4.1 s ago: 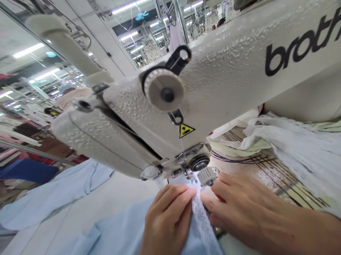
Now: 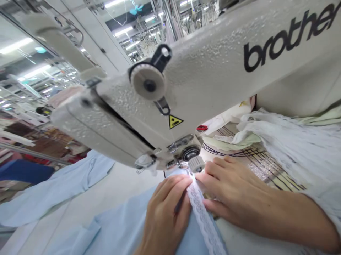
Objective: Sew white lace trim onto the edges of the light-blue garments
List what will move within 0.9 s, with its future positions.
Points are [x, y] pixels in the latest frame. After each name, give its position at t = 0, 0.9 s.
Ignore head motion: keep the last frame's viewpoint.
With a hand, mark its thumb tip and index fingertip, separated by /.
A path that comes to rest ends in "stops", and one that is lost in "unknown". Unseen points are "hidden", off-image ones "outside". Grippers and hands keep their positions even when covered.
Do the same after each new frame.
light-blue garment: [131, 225] [123, 251]
white lace trim strip: [204, 218] outside
left hand: [186, 192]/[194, 184] [185, 207]/[191, 199]
right hand: [205, 197]/[208, 191] [224, 232]/[210, 225]

